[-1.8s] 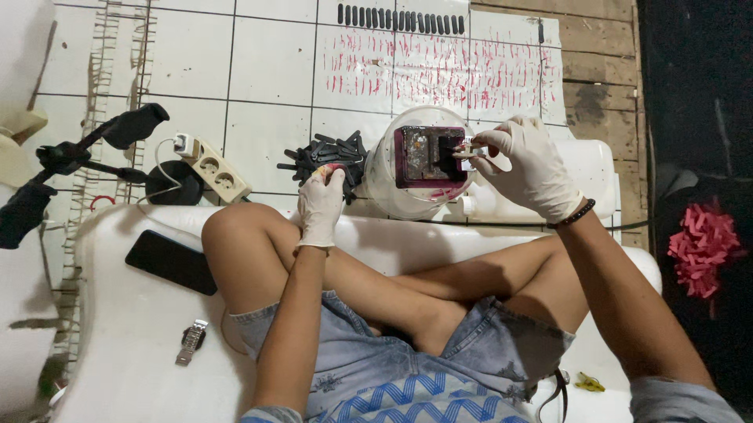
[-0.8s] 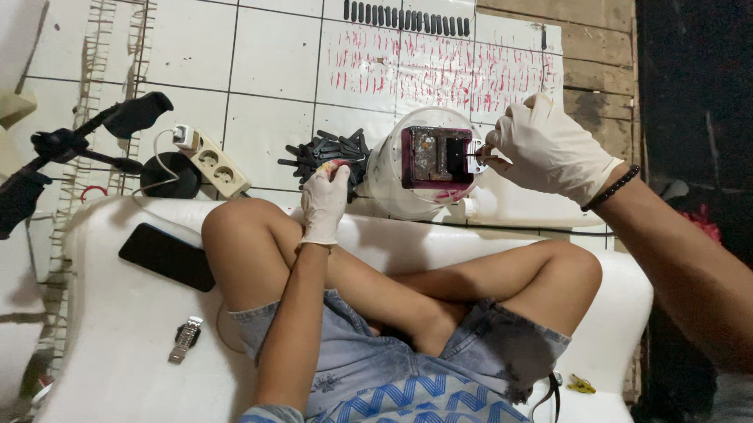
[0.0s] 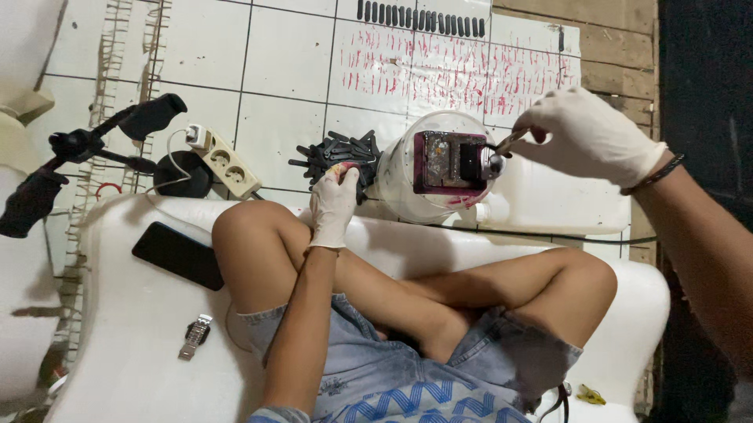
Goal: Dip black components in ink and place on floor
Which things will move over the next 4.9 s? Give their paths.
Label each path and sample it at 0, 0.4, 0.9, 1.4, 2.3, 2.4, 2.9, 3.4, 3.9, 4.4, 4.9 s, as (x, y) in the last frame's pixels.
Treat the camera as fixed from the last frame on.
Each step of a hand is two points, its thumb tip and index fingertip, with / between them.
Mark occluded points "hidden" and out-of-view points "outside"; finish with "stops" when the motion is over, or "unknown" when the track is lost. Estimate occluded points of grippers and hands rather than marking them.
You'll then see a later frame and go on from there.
white ink-stained clothespin: (509, 142) (537, 92) (513, 36) (502, 28) (505, 26) (504, 25) (504, 27) (503, 28) (504, 28) (504, 29) (510, 29)
black oblong component: (494, 150) (523, 87) (504, 32) (495, 26) stops
left hand: (353, 170)/(356, 171) (359, 158)/(359, 161) (355, 149)/(360, 148) (353, 147)/(359, 144) stops
right hand: (508, 145)/(516, 141) (546, 89)/(548, 96) (516, 35)/(520, 40) (507, 27)/(508, 30) (509, 27)/(514, 30) (510, 25)/(515, 32) (511, 28)/(513, 30) (508, 29)/(509, 28) (507, 28)/(511, 29) stops

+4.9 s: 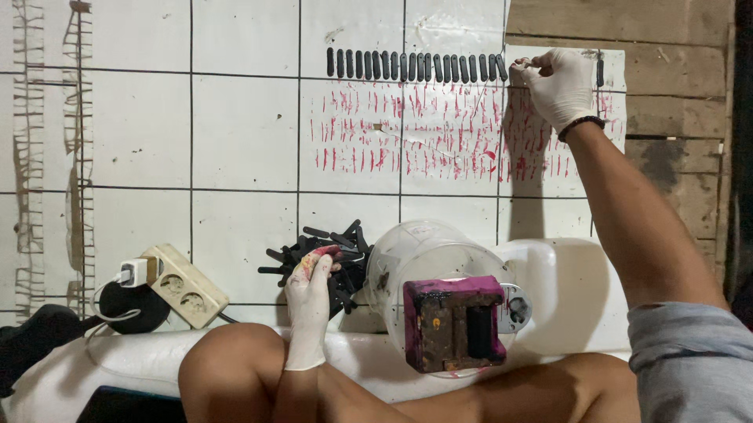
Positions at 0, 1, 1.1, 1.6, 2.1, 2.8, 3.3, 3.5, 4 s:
white ink-stained clothespin: (521, 66) (519, 71) (522, 71) (625, 103) (578, 234) (524, 387) outside outside outside
left hand: (326, 258)/(337, 249) (328, 258)/(338, 249) (328, 257)/(338, 248) (323, 259)/(333, 251) (319, 271)/(319, 264) (318, 269)/(317, 261) (401, 407)/(404, 397) outside outside
right hand: (515, 67)/(529, 68) (514, 73)/(522, 78) (515, 72)/(527, 75) (634, 107)/(643, 94) (641, 413)/(632, 371) (533, 401)/(533, 375) outside outside outside

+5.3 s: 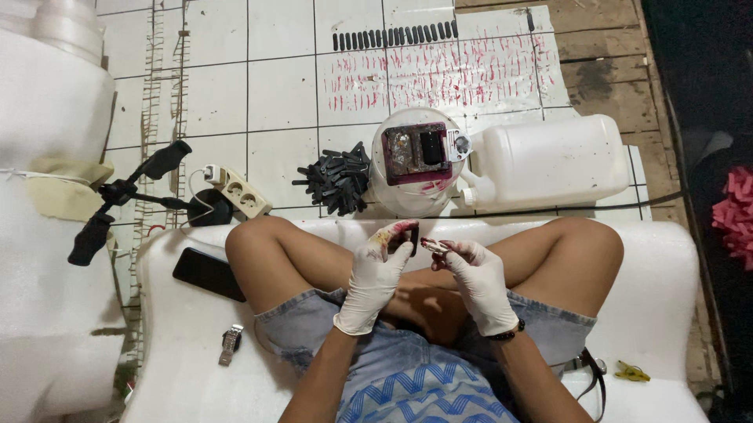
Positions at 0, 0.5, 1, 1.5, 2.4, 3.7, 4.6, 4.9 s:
white ink-stained clothespin: (434, 246) (431, 248) (434, 246) (430, 238) (442, 141) (444, 137) (447, 146) (445, 144)
black oblong component: (414, 240) (418, 244) (420, 245) (416, 234) (428, 143) (430, 141) stops
left hand: (412, 241)/(412, 222) (415, 249)/(419, 229) (411, 245)/(411, 218) (418, 236)/(414, 226) (344, 169)/(347, 166) stops
right hand: (443, 251)/(445, 244) (434, 251)/(440, 248) (438, 250)/(439, 243) (430, 246)/(433, 230) (438, 149)/(440, 126) (452, 143)/(449, 131) (451, 152)/(461, 132) (451, 150)/(459, 128)

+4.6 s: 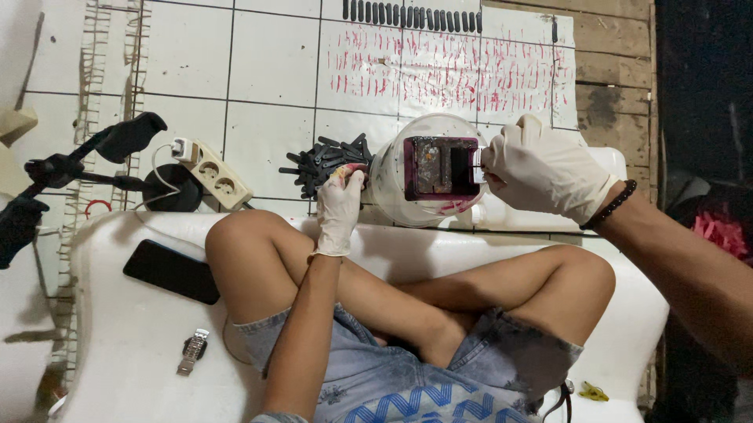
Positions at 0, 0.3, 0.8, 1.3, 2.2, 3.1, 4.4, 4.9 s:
white ink-stained clothespin: (486, 170) (487, 169) (498, 231) (466, 271) (471, 281) (463, 295) (497, 220) (477, 166)
black oblong component: (473, 166) (473, 164) (490, 218) (461, 254) (452, 272) hidden (479, 215) (458, 165)
left hand: (361, 170)/(362, 165) (359, 171)/(361, 165) (425, 228)/(424, 222) (455, 264)/(449, 259) (450, 269)/(444, 274) (453, 287)/(448, 288) (398, 218)/(404, 213) (346, 175)/(348, 178)
right hand: (488, 177)/(507, 159) (490, 176)/(507, 155) (503, 236)/(498, 221) (467, 272)/(461, 263) (470, 293)/(480, 290) (473, 303)/(484, 296) (494, 231)/(502, 206) (475, 175)/(483, 151)

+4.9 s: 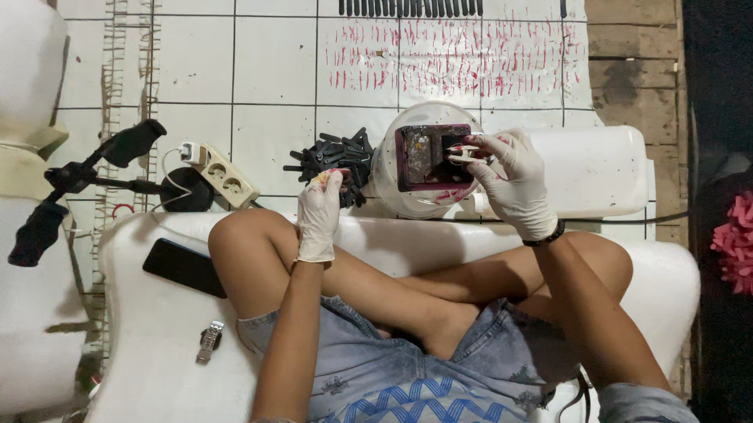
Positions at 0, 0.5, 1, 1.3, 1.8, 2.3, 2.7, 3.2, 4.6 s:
white ink-stained clothespin: (466, 154) (471, 150) (474, 151) (482, 155) (476, 159) (496, 168) (512, 175) (462, 254) (524, 5)
black oblong component: (447, 154) (450, 152) (455, 153) (458, 153) (463, 155) (481, 168) (495, 179) (447, 250) (515, 2)
left hand: (341, 169)/(345, 173) (337, 172)/(340, 174) (336, 175)/(339, 173) (334, 177)/(338, 175) (337, 177)/(341, 176) (336, 177)/(340, 175) (357, 189)/(365, 186) (457, 262)/(447, 250) (306, 125)/(311, 116)
right hand: (465, 162)/(471, 137) (476, 156)/(477, 139) (478, 155)/(479, 140) (486, 153)/(494, 140) (476, 155)/(496, 148) (478, 155)/(489, 145) (526, 175)/(510, 171) (471, 261)/(470, 248) (533, 0)/(537, 9)

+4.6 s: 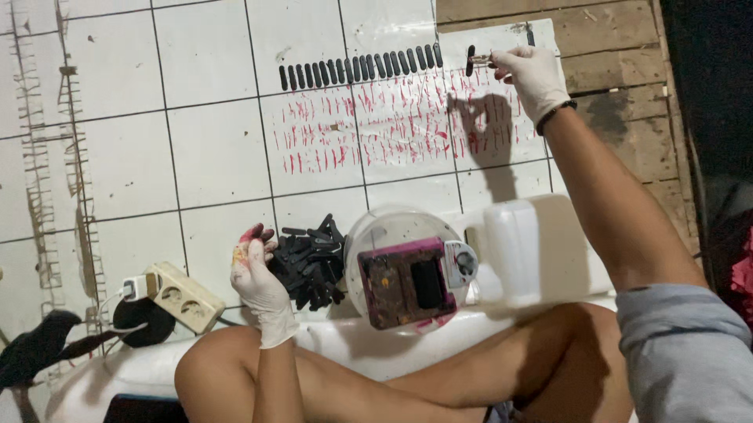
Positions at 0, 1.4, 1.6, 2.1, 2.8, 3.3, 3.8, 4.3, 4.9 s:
white ink-stained clothespin: (482, 60) (456, 48) (457, 48) (460, 42) (457, 47) (459, 42) (560, 82) (488, 359) (468, 398)
black oblong component: (471, 60) (448, 50) stops
left hand: (253, 244)/(259, 228) (255, 233)/(258, 220) (255, 233)/(258, 220) (255, 232)/(259, 220) (256, 231)/(260, 219) (256, 231)/(260, 219) (273, 231)/(277, 229) (321, 254)/(323, 251) (331, 315)/(326, 301)
right hand: (492, 54)/(497, 63) (464, 41)/(472, 48) (465, 43)/(475, 49) (470, 37)/(479, 45) (465, 41)/(477, 52) (468, 38)/(479, 48) (582, 86)/(584, 85) (509, 372)/(501, 352) (482, 404)/(488, 399)

